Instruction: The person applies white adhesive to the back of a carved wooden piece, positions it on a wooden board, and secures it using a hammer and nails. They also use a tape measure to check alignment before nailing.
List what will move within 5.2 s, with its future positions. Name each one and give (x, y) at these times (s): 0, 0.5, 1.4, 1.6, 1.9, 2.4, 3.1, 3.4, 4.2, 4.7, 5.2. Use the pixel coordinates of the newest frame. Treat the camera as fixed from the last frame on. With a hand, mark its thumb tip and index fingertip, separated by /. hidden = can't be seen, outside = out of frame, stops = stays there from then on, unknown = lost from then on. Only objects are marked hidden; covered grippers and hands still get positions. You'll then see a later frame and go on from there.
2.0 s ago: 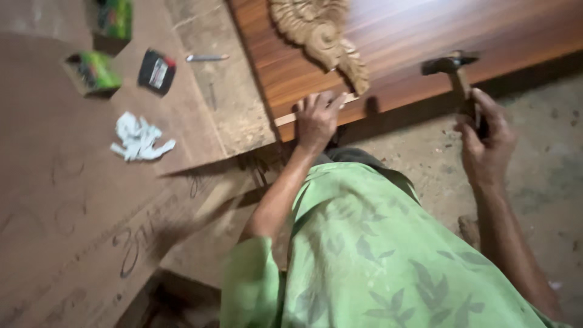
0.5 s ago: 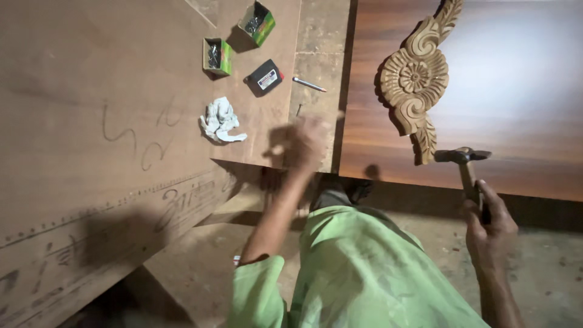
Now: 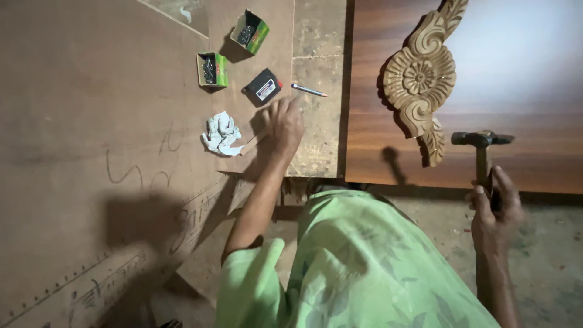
hammer with wooden handle: (484, 164) (485, 114) outside outside outside (488, 111) (524, 123) (502, 89) (484, 112) (434, 103) (446, 96)
left hand: (299, 110)/(300, 95) (359, 77)/(361, 64) (431, 63)/(429, 22) (433, 62)/(430, 21) (435, 59)/(427, 18) (434, 65)/(434, 34) (432, 61)/(430, 33) (433, 65)/(428, 31) (414, 104)/(384, 75) stops
right hand: (480, 188)/(496, 170) (487, 136)/(501, 112) outside outside (513, 14)/outside (490, 142)/(500, 115) (520, 143)/(534, 126) (505, 137)/(518, 111) (473, 137)/(481, 120) (458, 142)/(455, 117) (458, 138)/(462, 112)

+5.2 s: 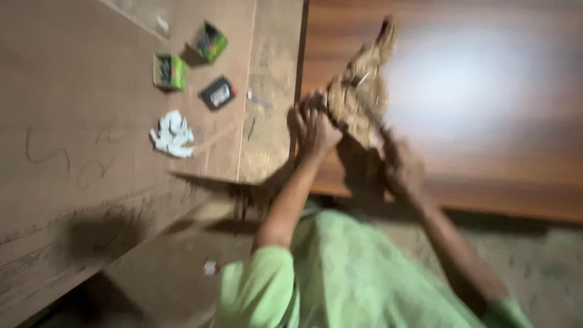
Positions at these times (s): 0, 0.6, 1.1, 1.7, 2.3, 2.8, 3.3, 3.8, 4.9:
hammer with wooden handle: (375, 117) (424, 154) (427, 143) (421, 145) (424, 161) (444, 174) (443, 148) (450, 138) (440, 47)
dark metal nail punch: (251, 128) (251, 128) (251, 128) (251, 128) (254, 133) (255, 137) (311, 114) (369, 28) (386, 31)
left hand: (350, 118)/(323, 91) (235, 121)/(235, 110) (232, 135)/(232, 128) (241, 111)/(239, 107) (264, 131)/(258, 121) (260, 135)/(262, 124) (317, 116)/(321, 108) (382, 25)/(382, 19) (389, 32)/(394, 17)
right hand: (386, 154)/(389, 132) (412, 188)/(430, 172) (414, 177)/(428, 164) (407, 179)/(427, 168) (413, 189)/(435, 181) (441, 196)/(463, 186) (440, 177)/(464, 164) (438, 166)/(462, 155) (446, 93)/(459, 68)

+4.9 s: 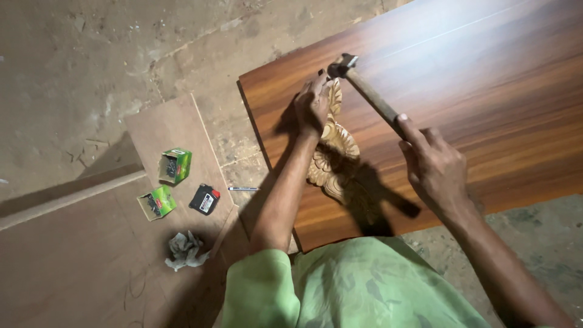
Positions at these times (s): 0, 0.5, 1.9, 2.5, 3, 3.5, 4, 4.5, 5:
hammer with wooden handle: (378, 103) (382, 103) (378, 89) (370, 106) (440, 173) (440, 190) (399, 191) (459, 229) (525, 231)
dark metal nail punch: (326, 78) (328, 79) (329, 69) (326, 93) (320, 102) (342, 154) stops
left hand: (327, 85)/(325, 72) (328, 84)/(327, 75) (324, 84)/(323, 75) (328, 93)/(329, 86) (319, 117)/(319, 112) (345, 154)/(343, 146) (342, 152)/(341, 141) (342, 149)/(342, 142) (342, 146)/(345, 142)
right hand: (403, 145)/(406, 120) (410, 141)/(414, 120) (406, 131)/(402, 104) (403, 143)/(391, 117) (432, 213)/(456, 188) (438, 233)/(458, 208) (421, 225)/(425, 207) (445, 239)/(454, 230) (436, 220)/(435, 212)

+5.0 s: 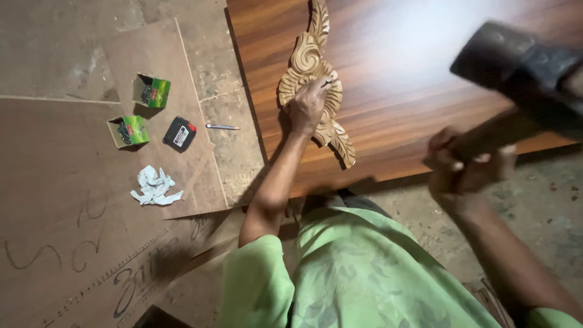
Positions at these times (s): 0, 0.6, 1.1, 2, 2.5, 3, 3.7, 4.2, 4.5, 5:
hammer with wooden handle: (496, 130) (379, 107) (394, 118) (324, 105) (375, 105) (330, 106) (403, 146) (434, 196) (425, 221) (383, 195)
dark metal nail punch: (326, 84) (326, 84) (277, 86) (285, 87) (286, 85) (289, 89) (322, 123) (349, 151) stops
left hand: (326, 80)/(329, 74) (321, 93)/(326, 83) (281, 85)/(278, 78) (279, 98)/(287, 86) (287, 91)/(286, 82) (282, 96)/(286, 89) (293, 101)/(296, 96) (347, 154)/(349, 146) stops
right hand: (411, 132)/(410, 120) (396, 147)/(398, 117) (397, 159)/(410, 125) (351, 137)/(346, 112) (375, 134)/(363, 138) (353, 138)/(344, 118) (409, 186)/(422, 158) (415, 236)/(443, 217) (404, 257)/(437, 249) (387, 230)/(397, 210)

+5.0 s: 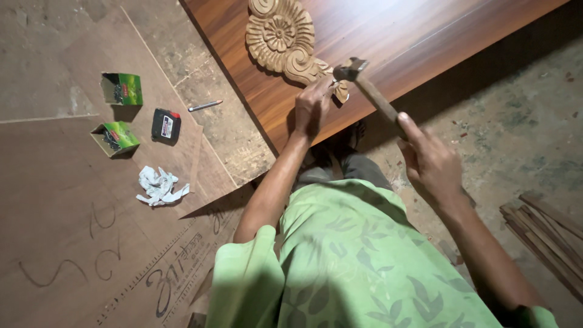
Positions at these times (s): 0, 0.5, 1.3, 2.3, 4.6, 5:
hammer with wooden handle: (383, 108) (432, 122) (492, 142) (400, 71) hidden hidden
dark metal nail punch: (332, 86) (335, 82) (335, 81) hidden (218, 140) (218, 140)
silver pencil: (205, 106) (205, 106) (205, 106) (205, 106) (250, 111) (255, 101)
left hand: (332, 85)/(334, 74) (334, 85)/(334, 74) (336, 84)/(334, 75) (319, 63)/(320, 58) (247, 108)/(246, 100) (255, 97)/(256, 86)
right hand: (398, 144)/(402, 116) (419, 147)/(421, 142) (432, 160)/(435, 147) (415, 113)/(422, 79) (370, 1)/outside (365, 107)/(351, 83)

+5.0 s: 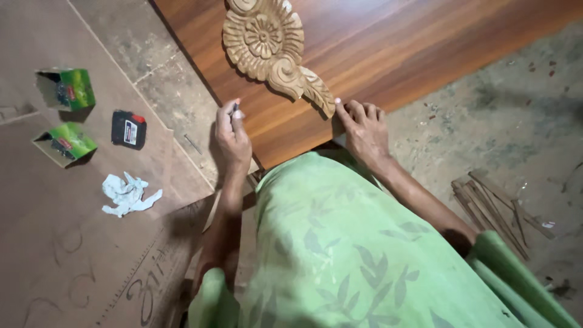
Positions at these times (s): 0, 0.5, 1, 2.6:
silver pencil: (234, 110) (240, 123) hidden (218, 136)
left hand: (235, 112)/(236, 99) (241, 125)/(242, 113) (237, 132)/(240, 119) (215, 135)/(212, 129)
right hand: (351, 125)/(339, 99) (346, 137)/(339, 120) (346, 138)/(342, 122) outside

